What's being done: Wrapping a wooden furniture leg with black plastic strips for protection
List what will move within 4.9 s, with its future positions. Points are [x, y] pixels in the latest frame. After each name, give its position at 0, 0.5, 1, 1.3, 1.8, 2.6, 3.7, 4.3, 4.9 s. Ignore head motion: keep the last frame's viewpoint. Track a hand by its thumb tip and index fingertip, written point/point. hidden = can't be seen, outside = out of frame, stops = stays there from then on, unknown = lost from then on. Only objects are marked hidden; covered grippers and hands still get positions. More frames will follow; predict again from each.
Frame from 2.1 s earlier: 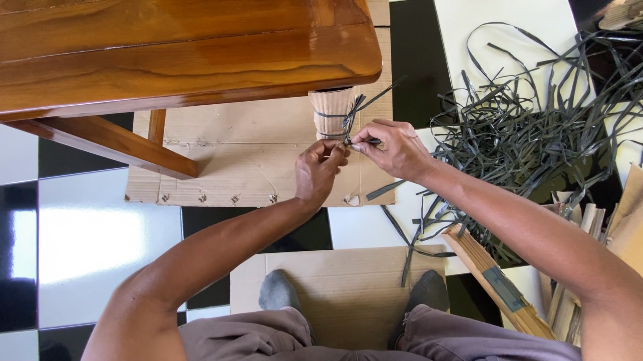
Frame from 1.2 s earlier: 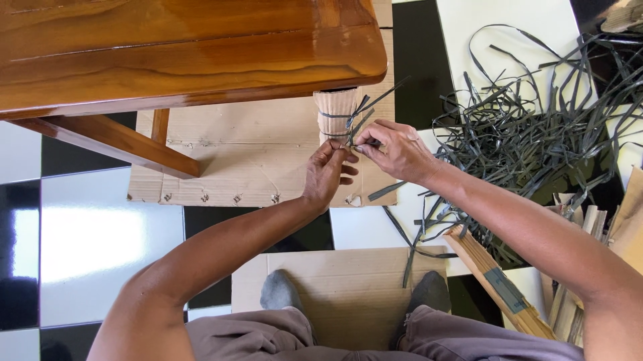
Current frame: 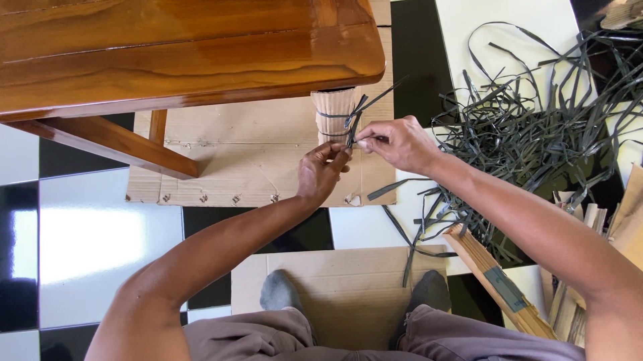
left hand: [348, 152]/[349, 152] [345, 153]/[348, 155] [349, 155]/[349, 156] [356, 150]/[355, 151] [359, 147]/[365, 158] [357, 162]/[358, 170] [350, 139]/[358, 163] [353, 159]/[357, 174] [367, 179]/[367, 182]
right hand: [363, 143]/[359, 142] [363, 126]/[367, 124] [360, 113]/[363, 115] [365, 116]/[367, 117] [360, 115]/[361, 122] [361, 147]/[360, 135] [354, 137]/[354, 134] [415, 180]/[410, 179] [413, 171]/[406, 170]

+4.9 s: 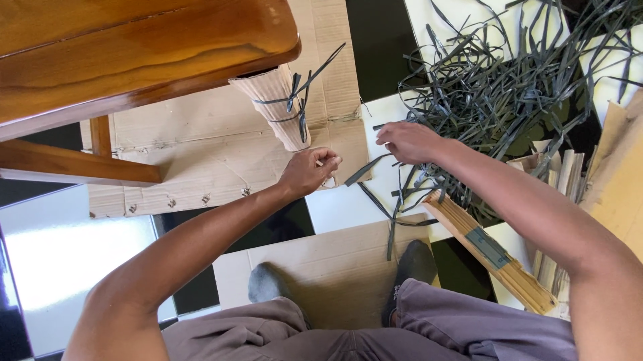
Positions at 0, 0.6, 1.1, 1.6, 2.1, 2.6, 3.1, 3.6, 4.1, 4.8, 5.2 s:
long black plastic strip with a wide end: [378, 159] [362, 153] [333, 155] [377, 200] [359, 195] stops
black plastic strip: hidden hidden hidden hidden [412, 130] [378, 125] [348, 147] [335, 163] [329, 167] [320, 134] [337, 88]
left hand: [338, 162]/[339, 164] [339, 164]/[342, 148] [323, 148]/[325, 145] [329, 183]/[333, 176] [333, 179]/[336, 175] [348, 157]/[350, 139] [342, 146]/[343, 150] [297, 161]/[298, 164] [289, 156]/[290, 158] [302, 140]/[303, 141] [277, 123]/[276, 113]
right hand: [389, 146]/[382, 145] [378, 158]/[375, 160] [359, 160]/[352, 161] [387, 183]/[385, 181] [417, 139]/[414, 139] [381, 121]/[381, 118] [346, 133]/[338, 133] [373, 161]/[374, 172] [424, 175]/[414, 154] [338, 134]/[337, 141] [347, 95]/[348, 99]

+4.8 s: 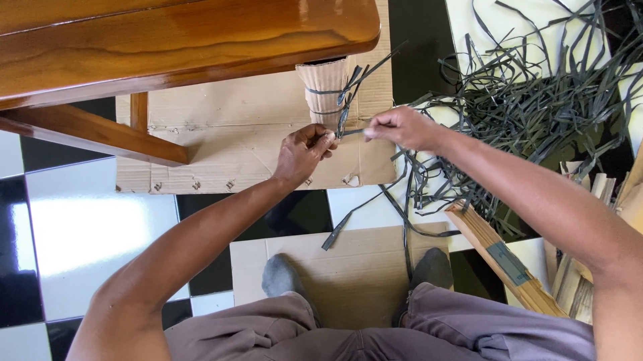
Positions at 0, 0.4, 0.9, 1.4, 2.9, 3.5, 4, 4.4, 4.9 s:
black plastic strip: [353, 131] [373, 89] [363, 101] [333, 147] [341, 138] stops
left hand: [334, 136]/[334, 137] [310, 117]/[310, 107] [307, 111]/[311, 113] [317, 151]/[313, 148] [354, 144]/[356, 150] [353, 148]/[350, 146] [352, 150]/[353, 151] [345, 145]/[347, 147] [355, 150]/[358, 153]
right hand: [370, 133]/[368, 140] [381, 98]/[380, 101] [356, 110]/[365, 117] [359, 140]/[359, 150] [352, 143]/[353, 139] [360, 145]/[362, 150] [371, 149]/[350, 143] [368, 152]/[350, 140] [358, 143]/[353, 144]

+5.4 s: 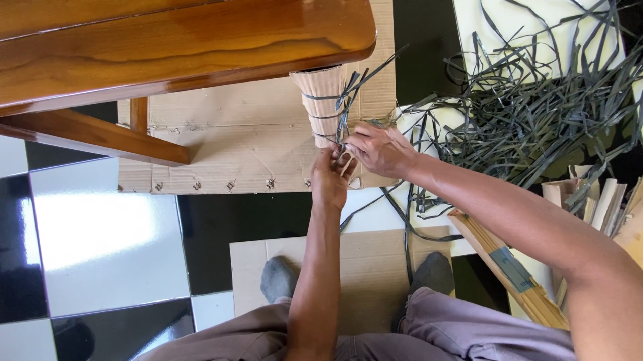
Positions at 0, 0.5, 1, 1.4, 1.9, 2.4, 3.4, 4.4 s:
left hand: [331, 145]/[336, 149] [345, 153]/[344, 141] [335, 147]/[335, 155] [326, 151]/[329, 158] [340, 150]/[342, 158] [357, 149]/[355, 148] [346, 153]/[349, 147] [340, 136]/[337, 138]
right hand: [349, 144]/[361, 149] [352, 144]/[360, 148] [353, 127]/[350, 125] [351, 121]/[353, 121] [360, 126]/[362, 128] [365, 142]/[362, 144] [354, 140]/[354, 142] [350, 135]/[351, 134]

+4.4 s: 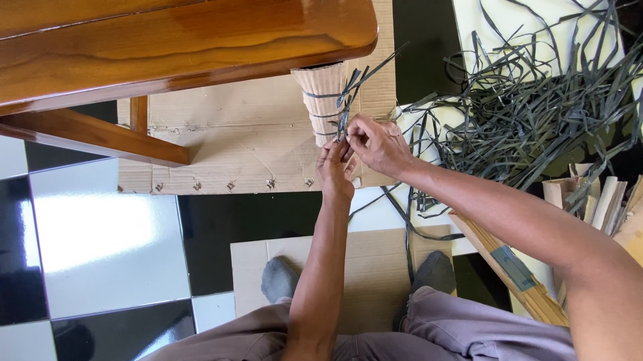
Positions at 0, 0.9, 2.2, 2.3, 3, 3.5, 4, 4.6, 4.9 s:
black plastic strip: hidden hidden hidden hidden hidden [426, 133] [389, 156] [379, 97] [350, 158]
left hand: [342, 138]/[339, 141] [343, 144]/[340, 144] [350, 143]/[351, 143] [350, 142]/[350, 145] [373, 157]/[371, 156] [404, 160]/[402, 158] [383, 154]/[384, 151] [312, 131]/[315, 120] [311, 117]/[321, 114]
right hand: [351, 138]/[352, 137] [353, 144]/[353, 143] [356, 131]/[355, 135] [357, 128]/[356, 132] [438, 139]/[437, 141] [435, 126]/[432, 124] [402, 159]/[399, 159] [387, 104]/[387, 100] [357, 122]/[362, 126]

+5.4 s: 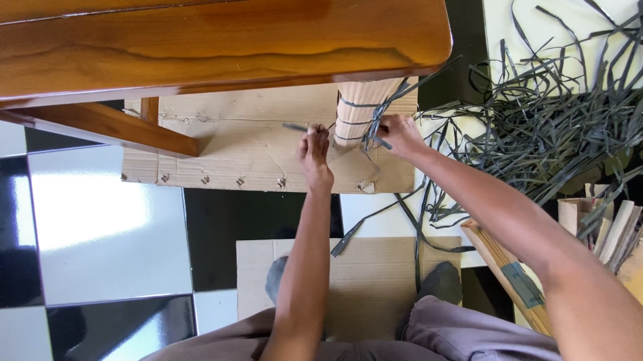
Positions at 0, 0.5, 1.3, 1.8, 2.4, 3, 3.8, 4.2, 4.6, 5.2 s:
black plastic strip: [330, 127] [336, 155] [348, 153] [346, 149] [349, 151] [346, 150] [346, 152] [354, 154] [351, 147] [358, 147]
left hand: [310, 130]/[313, 129] [333, 164]/[332, 166] [362, 166]/[356, 163] [366, 169]/[366, 167] [359, 165]/[360, 162] [348, 154]/[348, 161] [352, 164]/[353, 153] [357, 162]/[353, 160] [347, 164]/[348, 165] [364, 164]/[366, 166]
right hand: [377, 132]/[380, 138] [371, 170]/[366, 173] [373, 180]/[376, 181] [352, 158]/[356, 159] [368, 157]/[356, 157] [362, 157]/[358, 161] [361, 159]/[356, 160] [371, 149]/[371, 149] [373, 131]/[375, 131] [379, 146]/[382, 145]

